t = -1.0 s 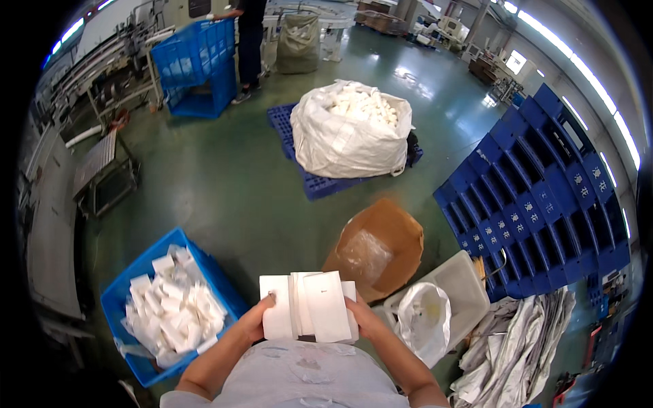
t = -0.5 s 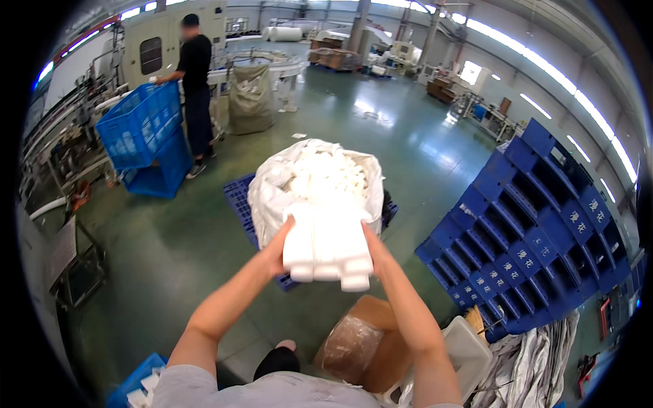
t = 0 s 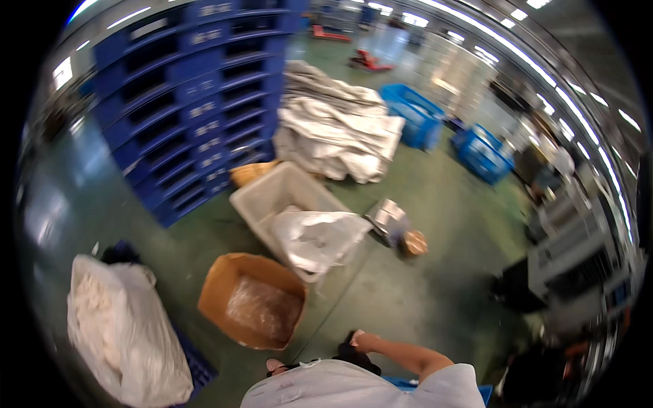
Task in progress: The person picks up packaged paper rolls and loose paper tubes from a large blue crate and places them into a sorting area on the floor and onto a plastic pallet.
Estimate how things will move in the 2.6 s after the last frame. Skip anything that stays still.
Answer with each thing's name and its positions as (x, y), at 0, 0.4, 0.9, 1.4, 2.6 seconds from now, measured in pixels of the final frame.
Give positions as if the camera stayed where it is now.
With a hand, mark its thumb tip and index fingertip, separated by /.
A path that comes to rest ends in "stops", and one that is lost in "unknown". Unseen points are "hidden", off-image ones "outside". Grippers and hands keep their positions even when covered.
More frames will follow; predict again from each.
left hand: (270, 359)/(274, 362) (321, 330)/(313, 332) (394, 268)/(386, 268) (455, 225)/(450, 227) (529, 168)/(529, 169)
right hand: (357, 348)/(360, 347) (415, 364)/(414, 364) (481, 270)/(478, 271) (511, 234)/(508, 236) (548, 193)/(546, 194)

